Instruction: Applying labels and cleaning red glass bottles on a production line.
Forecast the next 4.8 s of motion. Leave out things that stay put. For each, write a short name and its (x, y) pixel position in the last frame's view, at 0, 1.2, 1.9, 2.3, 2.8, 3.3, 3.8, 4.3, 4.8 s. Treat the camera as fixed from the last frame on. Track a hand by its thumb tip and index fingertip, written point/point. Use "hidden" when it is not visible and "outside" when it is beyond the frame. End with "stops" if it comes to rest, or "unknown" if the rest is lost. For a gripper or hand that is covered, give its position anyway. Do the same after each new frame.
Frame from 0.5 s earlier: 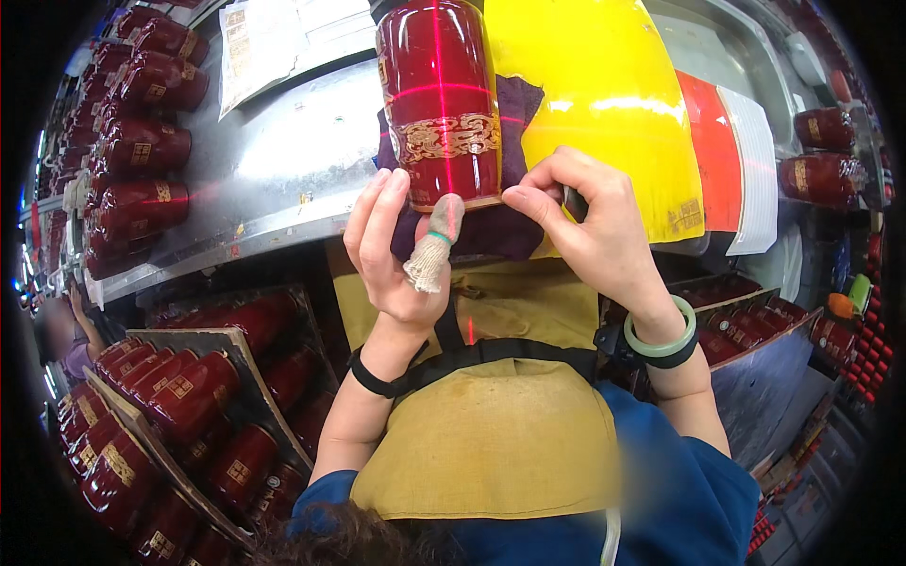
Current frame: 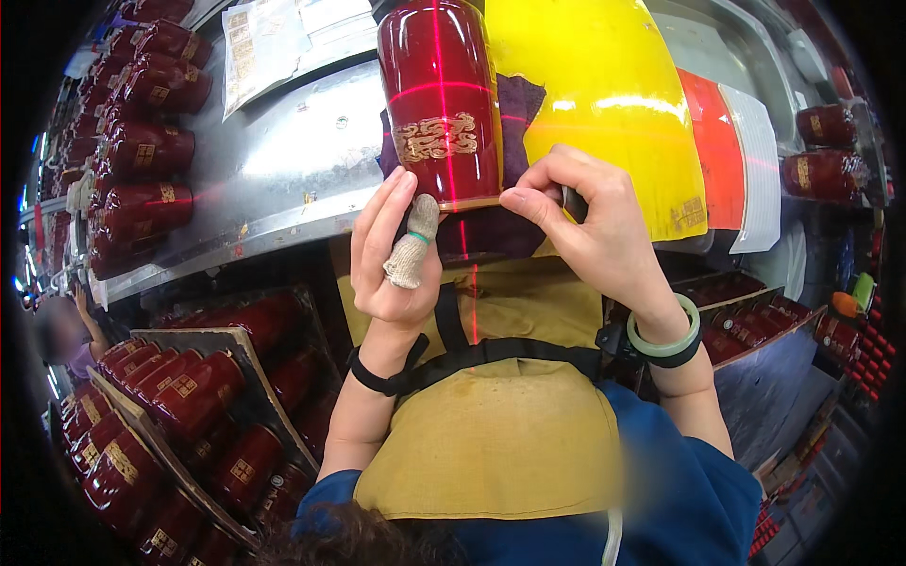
dark flat squeegee: (573, 202) (572, 197) (568, 198) (559, 200) (584, 186) (544, 196) (555, 202) (515, 217) (510, 222)
thin gold decal strip: (471, 204) (487, 199) (478, 201) (464, 205) (473, 203) (466, 204) (439, 203) (449, 195) (448, 194)
left hand: (427, 204)/(409, 184) (464, 199)/(444, 175) (450, 202)/(434, 176) (431, 205)/(417, 182) (436, 203)/(421, 183) (432, 206)/(422, 181) (463, 219)/(416, 178) (425, 205)/(393, 153) (439, 196)/(450, 146)
right hand: (507, 200)/(525, 196) (509, 193)/(528, 190) (500, 197)/(521, 191) (492, 200)/(515, 193) (518, 173)/(541, 180) (480, 190)/(504, 193) (554, 172)/(554, 151) (513, 177)/(518, 171) (507, 177)/(509, 173)

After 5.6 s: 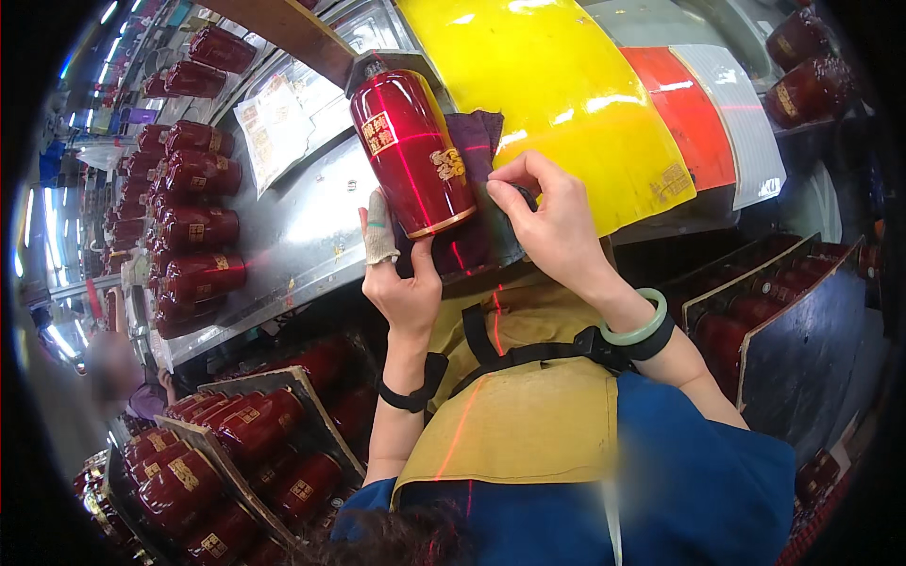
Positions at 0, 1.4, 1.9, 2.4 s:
red glass bottle with gold lettering: (411, 149) (528, 282) (825, 348) (874, 326)
left hand: (421, 232)/(383, 199) (518, 304)/(529, 173) (687, 327)/(723, 168) (614, 217)/(639, 172)
right hand: (491, 188)/(497, 183) (532, 124)/(571, 77) (869, 362)/(862, 351) unknown

